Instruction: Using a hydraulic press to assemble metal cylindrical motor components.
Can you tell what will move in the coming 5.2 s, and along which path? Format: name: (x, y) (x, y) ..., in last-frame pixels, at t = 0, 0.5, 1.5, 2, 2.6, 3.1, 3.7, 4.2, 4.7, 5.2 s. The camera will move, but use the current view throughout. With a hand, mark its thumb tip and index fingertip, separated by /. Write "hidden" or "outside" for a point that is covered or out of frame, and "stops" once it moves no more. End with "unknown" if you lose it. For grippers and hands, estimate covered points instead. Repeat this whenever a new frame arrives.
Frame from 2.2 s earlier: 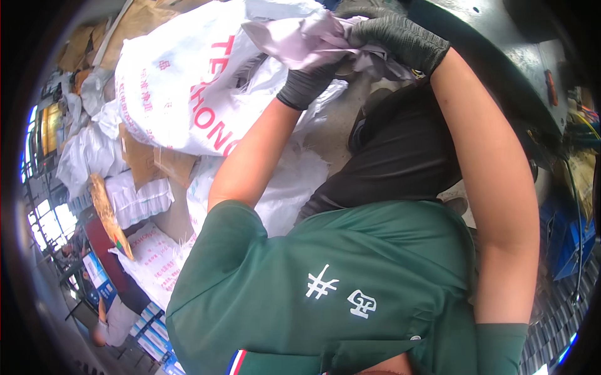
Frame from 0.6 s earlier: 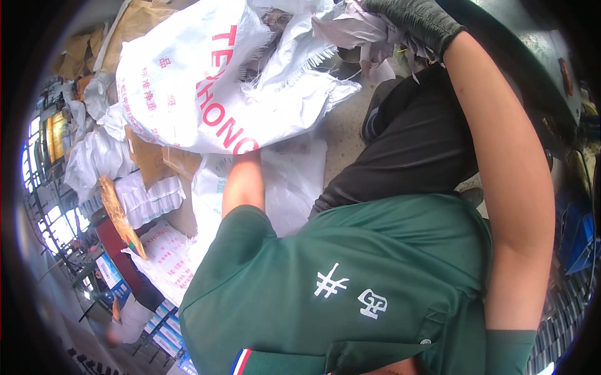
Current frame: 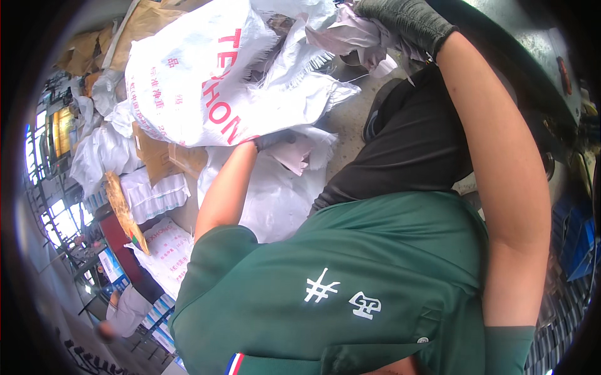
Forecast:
bundle of crumpled mauve wrapping paper: (357, 36) (364, 39) (359, 45) (354, 19) (340, 61) (311, 27) (331, 23) (341, 21) (338, 17) (350, 18)
shiny steel cylinder sleeve: (293, 155) (292, 160) (295, 159) (341, 88) (347, 84) (354, 77) stops
shiny steel cylinder sleeve: hidden hidden hidden hidden hidden hidden hidden hidden (285, 157) (344, 105)
left hand: (280, 135)/(280, 135) (290, 142)/(288, 141) (322, 134)/(323, 131) (331, 95)/(330, 88) (350, 54)/(355, 40) (320, 155)/(318, 152) (273, 146)/(266, 140) (277, 147)/(274, 137) (280, 152)/(288, 136) (336, 108)/(332, 99)
right hand: (358, 9)/(361, 5) (362, 14)/(362, 5) (357, 13)/(361, 6) outside (346, 34)/(334, 25) outside outside outside outside outside

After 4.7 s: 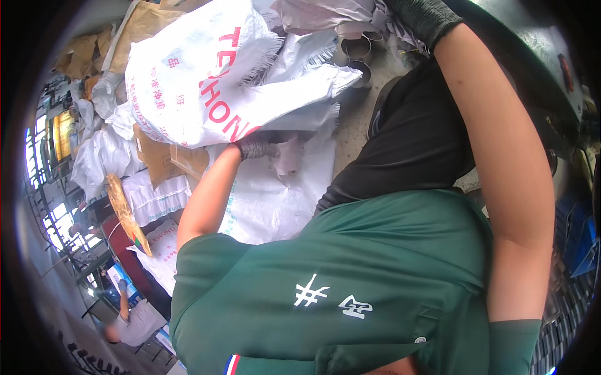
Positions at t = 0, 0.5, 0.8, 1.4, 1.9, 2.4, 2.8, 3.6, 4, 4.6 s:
bundle of crumpled mauve wrapping paper: (338, 14) (351, 14) (350, 24) (353, 51) (394, 4) (418, 16) (407, 21) (398, 15) (402, 19) (380, 8)
white woven sack with green lettering: (272, 187) (272, 187) (272, 187) (272, 187) (272, 187) (272, 187) (268, 183) (261, 188) (261, 183) (266, 168)
shiny steel cylinder sleeve: (287, 157) (346, 103) (347, 118) (347, 118) (354, 102) (363, 89) hidden hidden hidden hidden
left hand: (282, 152)/(290, 135) (338, 106)/(333, 98) (339, 80)/(333, 66) (339, 77)/(332, 64) (351, 100)/(351, 102) (362, 86)/(366, 86) (276, 159)/(276, 151) (297, 224)/(298, 213) (300, 194)/(303, 183) (301, 200)/(302, 193)
right hand: outside outside outside (349, 26)/(344, 15) outside outside outside outside outside outside

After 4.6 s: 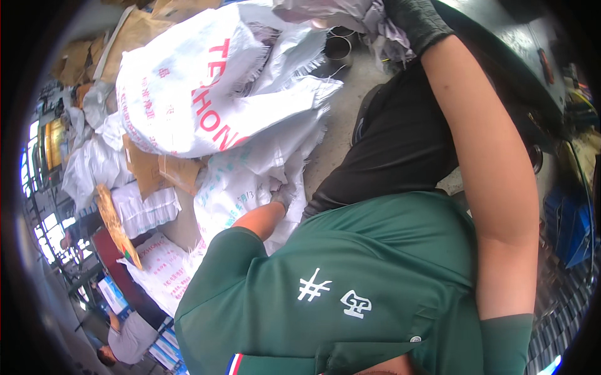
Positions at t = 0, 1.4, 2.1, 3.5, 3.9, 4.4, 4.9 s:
bundle of crumpled mauve wrapping paper: (362, 19) outside outside (218, 58) hidden hidden hidden
white woven sack with red lettering: (199, 86) (199, 86) (199, 86) (188, 78) (189, 80) (213, 77) (211, 78)
shiny steel cylinder sleeve: hidden (306, 125) (345, 69) hidden hidden hidden (359, 69)
left hand: (289, 210)/(290, 203) (308, 129)/(314, 123) (341, 64)/(335, 57) (198, 52)/(206, 46) (155, 82)/(165, 79) (214, 77)/(209, 71) (234, 75)/(227, 65)
right hand: outside outside outside (278, 4)/outside (233, 45)/(229, 19) (260, 11)/(252, 2) outside

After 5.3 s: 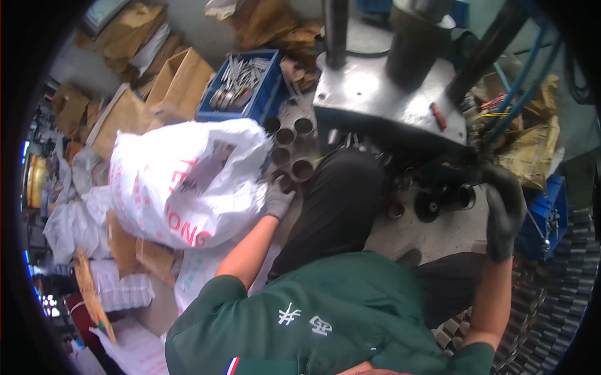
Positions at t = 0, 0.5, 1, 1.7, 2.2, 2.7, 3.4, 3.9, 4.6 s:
shiny steel cylinder sleeve: (282, 182) (279, 178) (427, 71) (470, 123) (461, 121) (437, 89) (425, 79) (423, 82) (421, 85)
left hand: (294, 192)/(283, 176) (283, 181)/(276, 178) (363, 62)/(364, 59) (465, 129)/(456, 119) (462, 134)/(451, 121) (409, 73)/(435, 90) (389, 65)/(423, 73) (388, 65)/(422, 75) (387, 66)/(420, 80)
right hand: (490, 190)/(490, 170) (496, 247)/(508, 230) (469, 165)/(467, 144) (483, 155)/(456, 139) (467, 154)/(458, 140) (456, 166)/(471, 141) (455, 163)/(461, 147) (452, 162)/(456, 154) (469, 161)/(471, 147)

